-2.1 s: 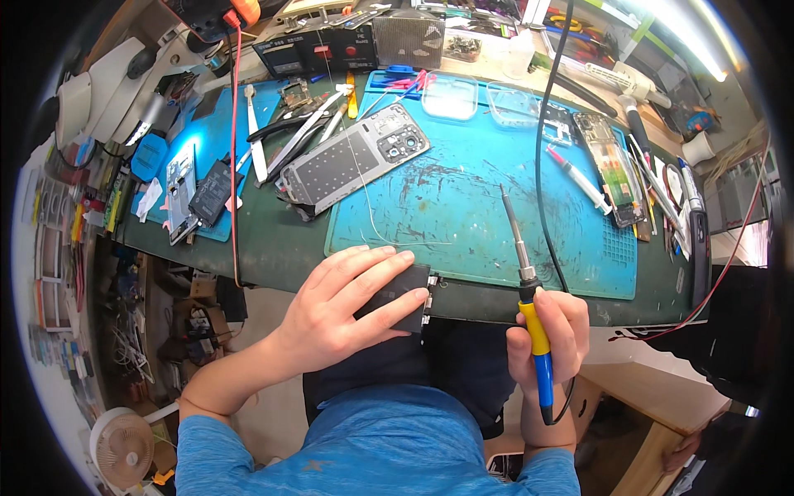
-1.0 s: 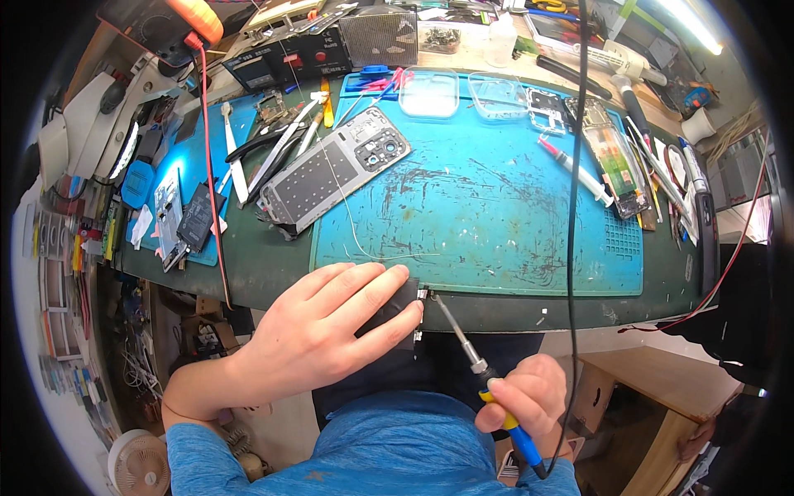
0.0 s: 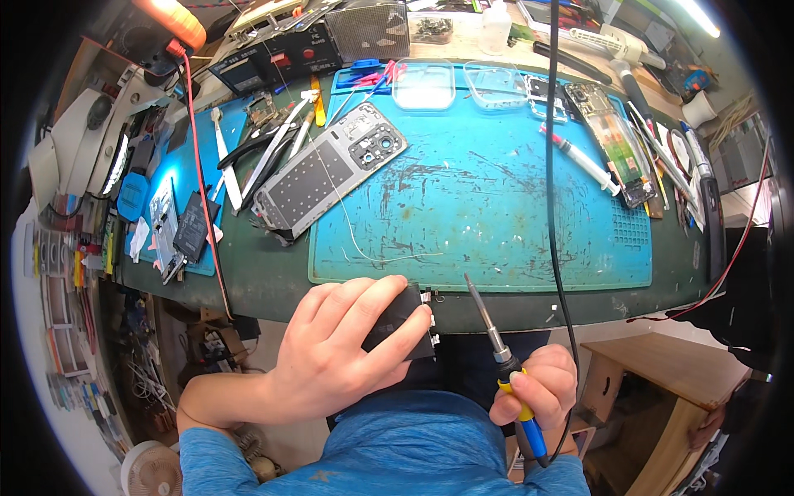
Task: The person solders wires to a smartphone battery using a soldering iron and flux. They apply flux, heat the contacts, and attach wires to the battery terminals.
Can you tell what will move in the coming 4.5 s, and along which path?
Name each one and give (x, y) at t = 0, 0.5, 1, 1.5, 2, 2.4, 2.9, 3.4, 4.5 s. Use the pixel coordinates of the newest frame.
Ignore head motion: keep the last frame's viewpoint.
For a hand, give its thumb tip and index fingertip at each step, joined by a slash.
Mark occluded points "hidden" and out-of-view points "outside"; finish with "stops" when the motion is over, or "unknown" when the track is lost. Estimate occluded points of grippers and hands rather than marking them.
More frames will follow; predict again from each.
blue and yellow soldering iron: (509, 370) (495, 374) (490, 374) (485, 376) stops
left hand: (387, 361)/(423, 312) (384, 366)/(420, 312) (382, 367)/(419, 314) (375, 367)/(416, 316) (377, 364)/(417, 316) (376, 363)/(417, 317) (373, 360)/(414, 318) (370, 365)/(411, 317) (368, 364)/(409, 318)
right hand: (490, 391)/(505, 380) (492, 393)/(502, 371) (487, 391)/(494, 372) (486, 389)/(489, 374) stops

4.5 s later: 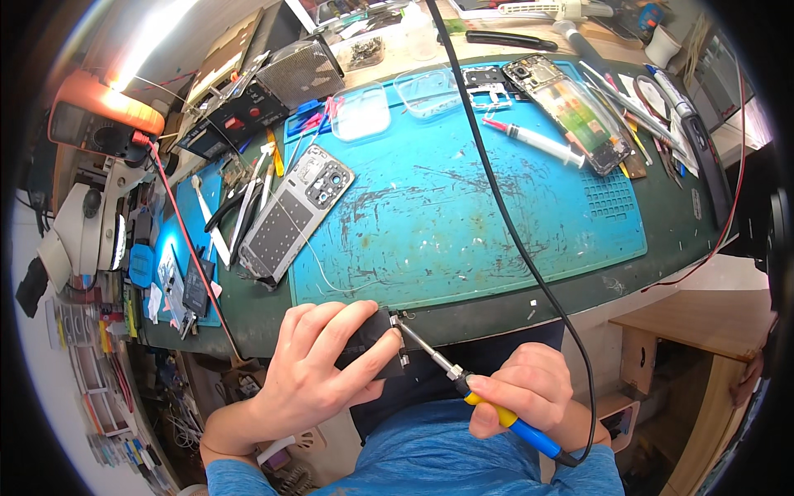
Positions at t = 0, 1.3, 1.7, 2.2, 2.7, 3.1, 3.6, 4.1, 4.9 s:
blue and yellow soldering iron: (469, 384) (470, 384) (479, 381) (480, 340) (481, 331) (473, 357) (484, 382) (479, 384) (469, 390)
black smartphone battery: (360, 345) (359, 344) (356, 343) (333, 319) (355, 337) (357, 354) stops
left hand: (367, 385)/(391, 338) (363, 383)/(395, 339) (365, 375)/(390, 343) (364, 351)/(372, 299) (367, 369)/(391, 330) (368, 382)/(392, 346) (361, 390)/(392, 345) stops
right hand: (475, 397)/(471, 378) (475, 399)/(472, 382) (472, 405)/(480, 379) (454, 418)/(474, 343) (462, 369)/(477, 336) (470, 386)/(478, 357) (493, 390)/(490, 375) (488, 394)/(482, 377) (477, 405)/(473, 385)

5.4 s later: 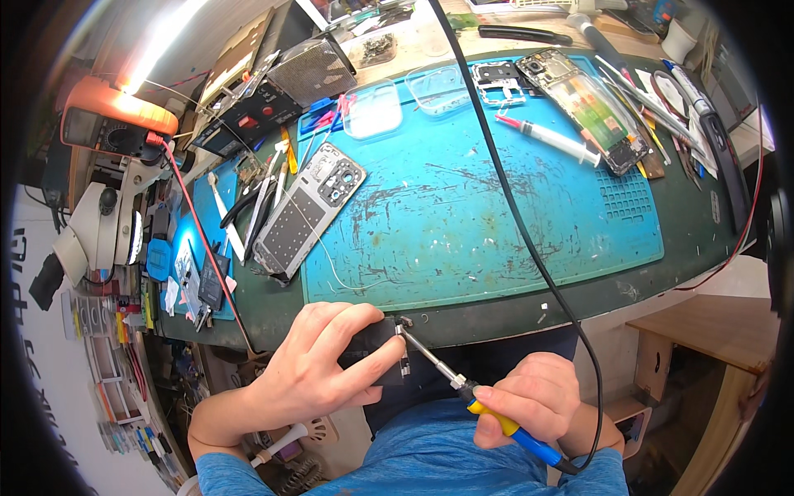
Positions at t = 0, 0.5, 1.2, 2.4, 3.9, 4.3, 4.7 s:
blue and yellow soldering iron: (473, 394) (471, 395) (477, 395) (480, 303) (558, 259) (555, 243) (553, 255)
black smartphone battery: (361, 351) (361, 351) (360, 350) (362, 317) (391, 308) (395, 301) (377, 301)
left hand: (368, 385)/(396, 345) (366, 384)/(396, 345) (365, 387)/(397, 346) (405, 327)/(326, 228) (418, 354)/(426, 280) (375, 338)/(427, 304) (362, 349)/(417, 331)
right hand: (479, 410)/(477, 391) (478, 410)/(476, 391) (480, 411)/(483, 390) (421, 330)/(435, 319) (520, 291)/(518, 265) (525, 282)/(521, 252) (526, 291)/(525, 251)

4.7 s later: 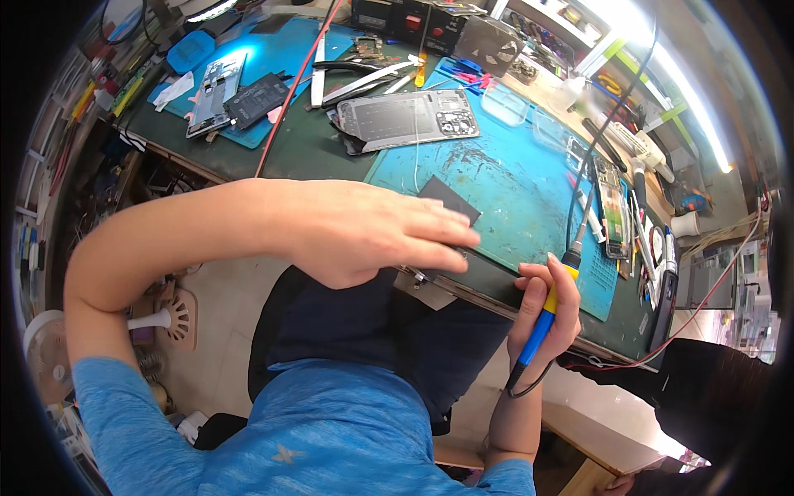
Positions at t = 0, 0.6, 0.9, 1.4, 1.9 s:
blue and yellow soldering iron: (568, 267) (545, 328) (526, 334) (524, 334) (491, 371)
left hand: (381, 255)/(455, 263) (398, 282)/(409, 279) (409, 283)/(419, 283) (417, 283)/(416, 286) (418, 285)/(415, 286)
right hand: (535, 281)/(553, 255) (555, 388)/(556, 311) (538, 392)/(538, 322) (535, 353)/(544, 323) (468, 392)/(494, 376)

